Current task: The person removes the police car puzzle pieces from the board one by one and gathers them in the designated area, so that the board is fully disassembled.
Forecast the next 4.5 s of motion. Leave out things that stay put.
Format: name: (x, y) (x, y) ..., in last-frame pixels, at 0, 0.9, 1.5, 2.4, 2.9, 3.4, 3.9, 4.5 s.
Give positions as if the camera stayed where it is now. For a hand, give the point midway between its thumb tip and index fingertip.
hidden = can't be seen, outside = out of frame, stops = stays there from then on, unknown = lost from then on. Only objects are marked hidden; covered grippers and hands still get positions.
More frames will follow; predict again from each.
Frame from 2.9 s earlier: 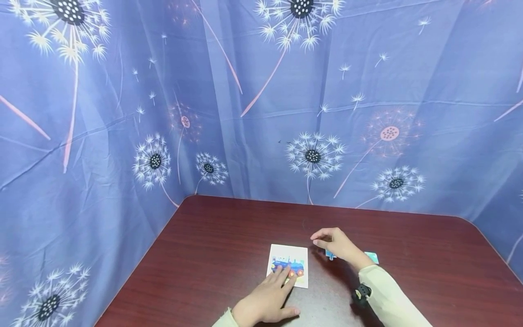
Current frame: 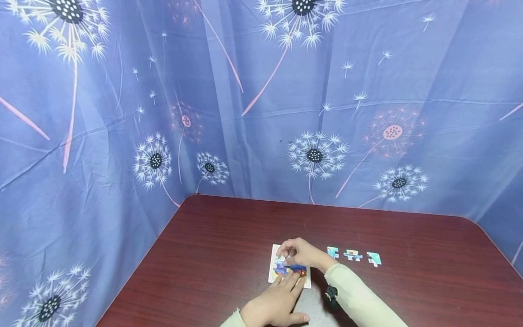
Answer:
puzzle piece with blue car hood: (280, 262) (282, 260) (287, 255) (306, 247) (322, 252) (332, 259) (335, 268) (334, 269)
right hand: (284, 261) (283, 257) (290, 248) (310, 243) (326, 248) (336, 256) (341, 266) (340, 267)

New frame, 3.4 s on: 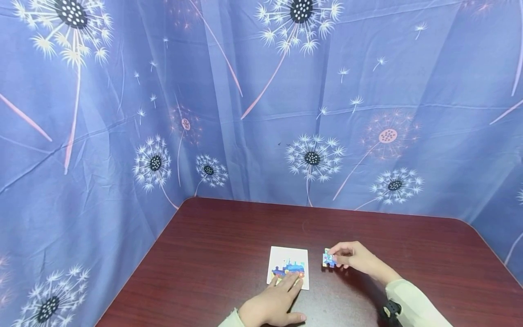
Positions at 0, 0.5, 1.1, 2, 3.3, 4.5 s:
puzzle piece with blue car hood: (329, 260) (333, 268) stops
right hand: (333, 257) (338, 267) (337, 268) (337, 271) (307, 253) (292, 263)

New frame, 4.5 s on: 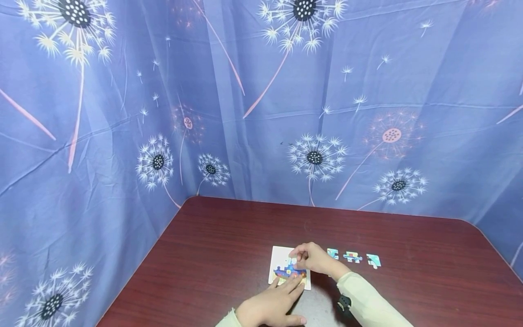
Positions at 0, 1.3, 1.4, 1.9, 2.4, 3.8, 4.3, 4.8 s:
puzzle piece with blue car door: (291, 265) (290, 265) (290, 265) (291, 264) (293, 261) (330, 255) (348, 262) (357, 272)
right hand: (294, 262) (293, 260) (293, 260) (292, 258) (296, 256) (334, 247) (352, 254) (360, 265)

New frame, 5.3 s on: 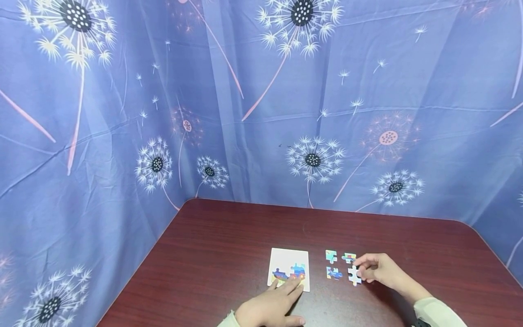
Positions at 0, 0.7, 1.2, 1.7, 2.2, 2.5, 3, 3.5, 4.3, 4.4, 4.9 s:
right hand: (360, 270) (357, 270) (358, 270) (357, 271) (354, 262) (347, 255) (326, 250) (306, 258) (301, 268) stops

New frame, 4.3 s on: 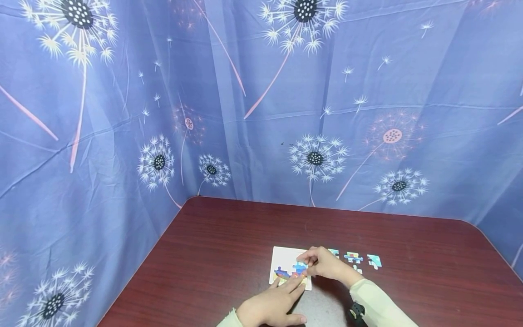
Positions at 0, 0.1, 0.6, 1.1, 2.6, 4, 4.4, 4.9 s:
puzzle piece with light blue car rear: (301, 268) (301, 268) (301, 267) (300, 267) (307, 259) (371, 264) (377, 272) (379, 277)
right hand: (303, 267) (304, 267) (303, 267) (305, 264) (312, 252) (376, 260) (383, 268) (386, 273)

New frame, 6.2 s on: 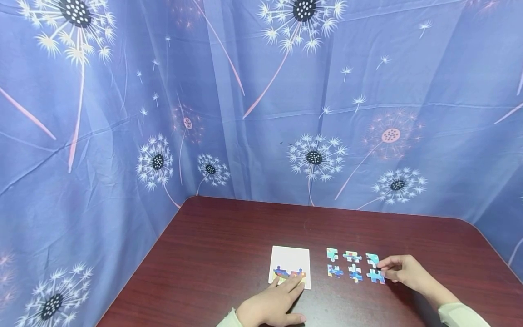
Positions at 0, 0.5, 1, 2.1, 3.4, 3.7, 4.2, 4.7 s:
right hand: (383, 271) (382, 270) (363, 255) (296, 255) (285, 268) (284, 268) (283, 269) (283, 264)

